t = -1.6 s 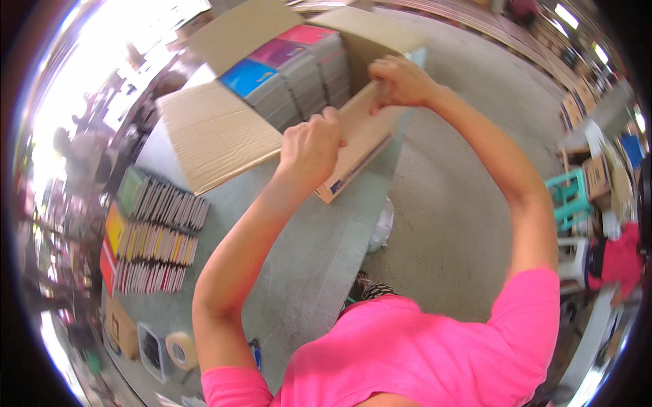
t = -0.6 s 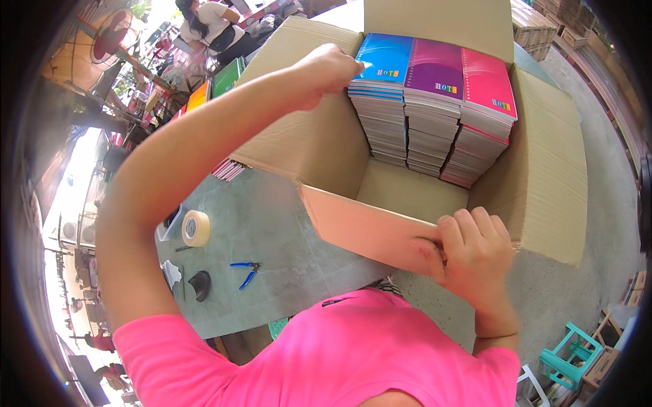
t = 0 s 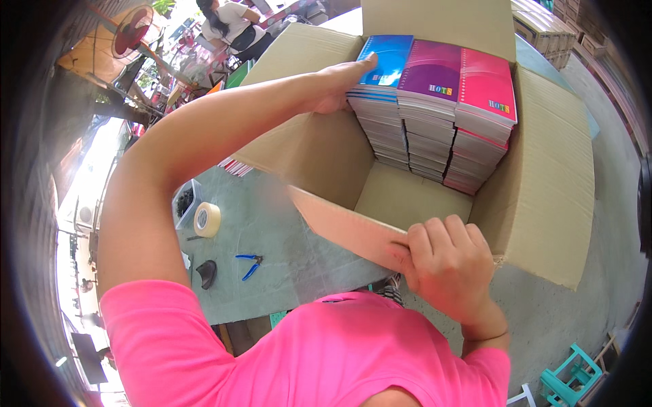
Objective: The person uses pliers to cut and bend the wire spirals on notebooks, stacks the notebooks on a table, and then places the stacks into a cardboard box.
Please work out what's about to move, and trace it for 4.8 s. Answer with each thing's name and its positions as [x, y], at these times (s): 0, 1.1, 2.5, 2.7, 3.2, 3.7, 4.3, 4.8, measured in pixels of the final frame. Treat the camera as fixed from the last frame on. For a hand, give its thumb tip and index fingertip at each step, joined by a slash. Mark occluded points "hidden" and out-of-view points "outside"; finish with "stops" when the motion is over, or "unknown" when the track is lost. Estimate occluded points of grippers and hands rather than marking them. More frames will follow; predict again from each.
open cardboard box: [423, 158] [411, 146] [401, 138] [402, 138] [394, 136] [413, 141] [318, 187] [318, 187]
stack of blue notebooks: [381, 73] [385, 73] [388, 76] [389, 74] [392, 81] [366, 83] [183, 199] [227, 206]
left hand: [375, 56]/[377, 77] [358, 34]/[385, 71] [376, 50]/[393, 75] [381, 57]/[391, 78] [387, 55]/[397, 87] [351, 62]/[377, 85] [156, 208]/[176, 192] [211, 205]/[223, 200]
right hand: [395, 243]/[422, 247] [398, 225]/[426, 244] [398, 231]/[428, 240] [398, 239]/[428, 235] [398, 232]/[425, 241] [411, 229]/[436, 237] [316, 369]/[299, 361] [264, 384]/[248, 372]

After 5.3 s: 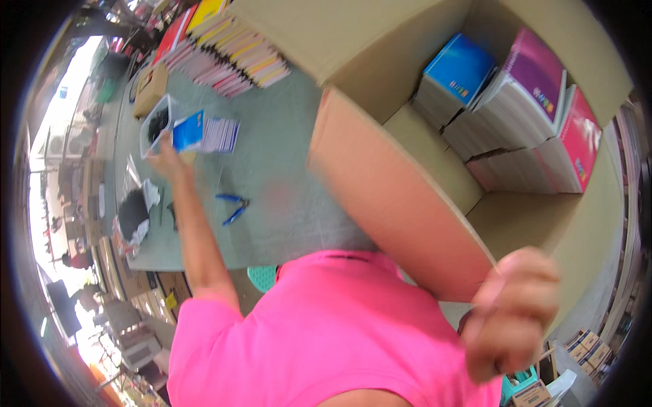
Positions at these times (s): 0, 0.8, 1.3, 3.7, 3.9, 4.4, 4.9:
open cardboard box: [458, 148] [487, 155] [486, 156] [477, 145] [476, 142] [460, 137] [460, 137]
stack of blue notebooks: [453, 77] [457, 80] [462, 73] [440, 94] [461, 69] [467, 67] [140, 144]
stack of purple notebooks: [520, 94] [520, 94] [520, 94] [520, 94] [520, 94] [522, 109] [501, 123]
left hand: [167, 129]/[157, 135] [467, 57]/[456, 74] [477, 66]/[459, 76] [451, 89]/[433, 101] [482, 76]/[464, 79] [488, 57]/[469, 69] [117, 188]/[137, 145]
right hand: [450, 352]/[470, 306] [446, 247]/[448, 214] [444, 244]/[446, 210] [439, 244]/[445, 210] [439, 244]/[459, 212] [510, 37]/[503, 42] [505, 62]/[510, 72]

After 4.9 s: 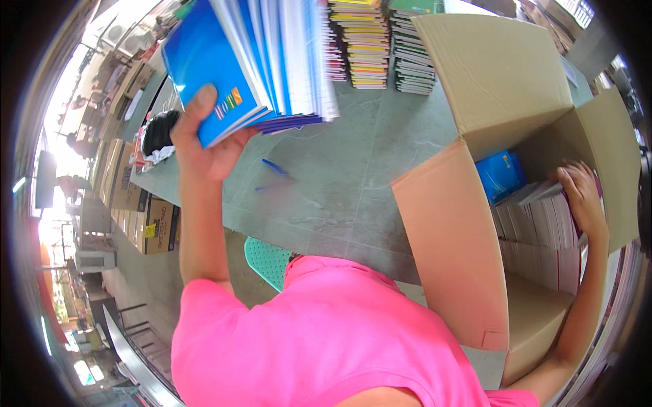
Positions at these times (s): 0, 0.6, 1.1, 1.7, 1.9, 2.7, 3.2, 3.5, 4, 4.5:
stack of blue notebooks: [244, 66] [262, 127] [266, 140] stops
stack of blue notebooks: [499, 175] [499, 175] [499, 175] [480, 163] [475, 165] [470, 159] [472, 163] [472, 164] [480, 161] [581, 189]
stack of purple notebooks: [540, 214] [545, 213] [535, 212] [539, 204] [544, 205] [537, 192] [543, 198] [550, 203] [536, 191] [548, 216]
left hand: [199, 93]/[234, 66] [255, 116]/[269, 122] [224, 111]/[219, 102] [487, 172]/[464, 178] [478, 154]/[462, 166] [481, 147]/[479, 160] [481, 148]/[474, 170] [481, 148]/[473, 166] [494, 153]/[486, 162] [565, 112]/[531, 132]
right hand: [564, 169]/[563, 177] [571, 179]/[575, 192] [558, 171]/[559, 177] [547, 160]/[544, 159] [555, 164]/[549, 173] [552, 153]/[539, 144] [560, 167]/[550, 162] [570, 173]/[558, 166] [553, 156]/[540, 148] [559, 168]/[554, 153]

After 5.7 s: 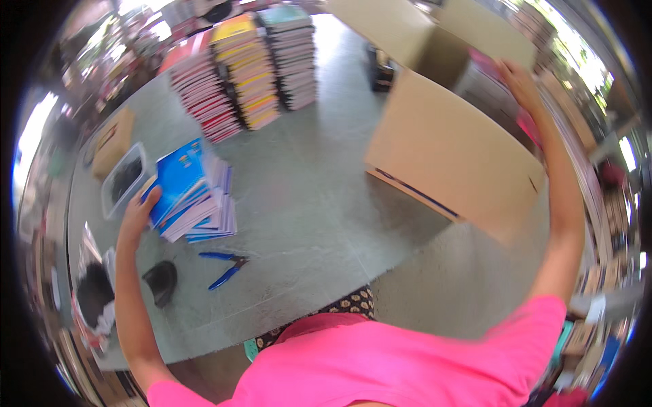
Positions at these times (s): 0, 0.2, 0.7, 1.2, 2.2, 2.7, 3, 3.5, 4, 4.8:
left hand: [153, 189]/[155, 187] [133, 188]/[135, 192] [254, 402]/[231, 375] outside [204, 350]/[202, 347] outside/[416, 403] [373, 393]/[365, 373] [336, 374]/[313, 363] [330, 354]/[337, 366] [291, 296]/[287, 297]
right hand: [495, 63]/[493, 67] [499, 53]/[496, 65] [551, 117]/[541, 100] unknown

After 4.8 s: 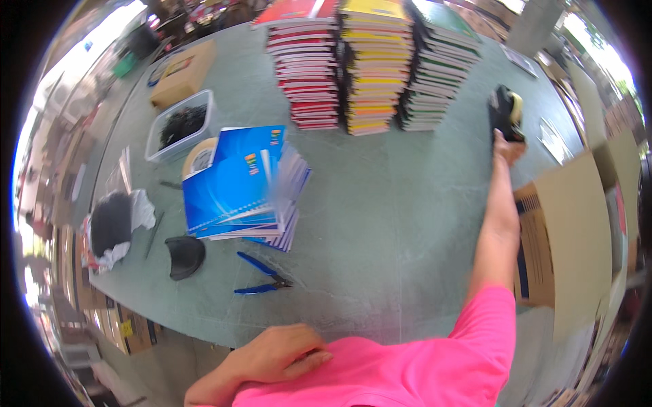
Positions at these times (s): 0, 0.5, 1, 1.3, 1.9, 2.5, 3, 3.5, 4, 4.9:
stack of blue notebooks: [232, 193] [232, 193] [274, 181] [297, 182] [231, 191] stops
black tape dispenser: [507, 114] [524, 130] stops
left hand: [326, 360]/[320, 356] [171, 219]/[177, 210] [221, 177]/[250, 171] [221, 190]/[222, 170] [215, 347]/[217, 343] [235, 358]/[236, 355] [235, 363]/[237, 364] [179, 288]/[180, 286] [193, 205]/[192, 199] [230, 237]/[231, 228]
right hand: [494, 129]/[522, 139] [494, 147]/[517, 157] [337, 181]/[322, 174] [347, 177]/[333, 172] [300, 371]/[301, 370] [384, 382]/[389, 378] [368, 391]/[373, 390] [293, 231]/[315, 199] [277, 234]/[314, 194] [252, 244]/[254, 222]

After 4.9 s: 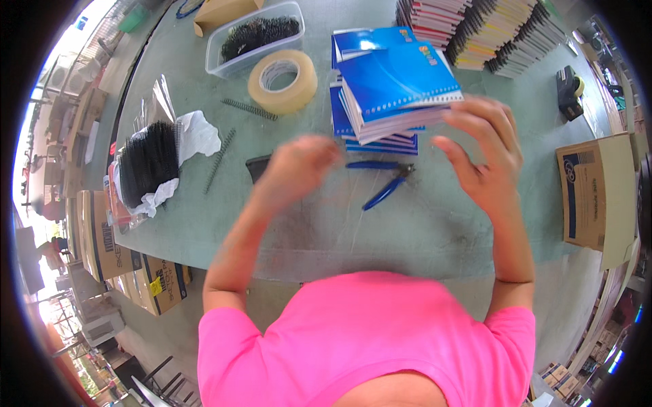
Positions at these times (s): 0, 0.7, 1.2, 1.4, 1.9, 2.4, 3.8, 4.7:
blue-handled pliers: [385, 178] [465, 169] [465, 173] [465, 173] [465, 173] [465, 173] [278, 96] [273, 101]
roll of clear packing tape: [282, 80] [284, 174] [384, 177] [383, 163] stops
single blue notebook: [398, 76] [398, 76] [391, 71] [387, 64] [388, 152] [373, 149] [374, 141] [364, 134]
black wire spiral: [250, 109] [250, 109] [250, 109] [250, 109] [250, 109] [250, 109] [250, 109] [340, 132]
left hand: [333, 156]/[332, 146] [275, 231]/[278, 198] [373, 220]/[385, 200] [372, 208]/[384, 186] [376, 162]/[375, 128] [372, 163]/[369, 141] [264, 118]/[268, 112] [338, 143]/[331, 135]
right hand: [423, 150]/[431, 124] [467, 178]/[473, 158] [422, 104]/[411, 75] [419, 92]/[406, 68] [407, 146]/[408, 131] [381, 159]/[384, 138] [379, 144]/[384, 135] [364, 138]/[358, 127]

